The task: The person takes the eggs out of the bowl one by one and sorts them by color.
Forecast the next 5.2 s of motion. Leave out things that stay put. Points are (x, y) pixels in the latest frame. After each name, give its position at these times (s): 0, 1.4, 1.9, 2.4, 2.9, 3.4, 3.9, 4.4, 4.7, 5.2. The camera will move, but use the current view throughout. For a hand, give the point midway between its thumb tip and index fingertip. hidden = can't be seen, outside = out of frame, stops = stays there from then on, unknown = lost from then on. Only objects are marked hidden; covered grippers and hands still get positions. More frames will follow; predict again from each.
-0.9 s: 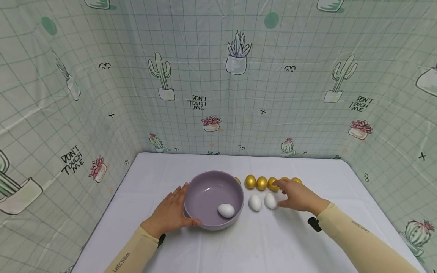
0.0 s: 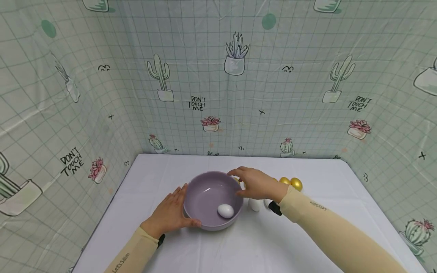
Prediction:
white egg: (226, 211) (225, 212) (224, 212) (222, 211) (223, 209) (221, 207) (223, 195) (236, 182) (250, 181) (275, 186)
right hand: (234, 184) (220, 204) (220, 206) (221, 212) (222, 210) (221, 208) (223, 195) (235, 181) (248, 180) (273, 185)

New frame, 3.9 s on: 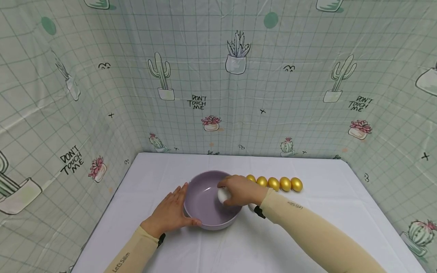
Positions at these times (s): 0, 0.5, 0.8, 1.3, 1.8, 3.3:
white egg: (224, 195) (237, 182) (251, 180) (276, 185) (288, 194) (285, 201)
right hand: (223, 194) (236, 181) (249, 179) (274, 184) (284, 193) (283, 199)

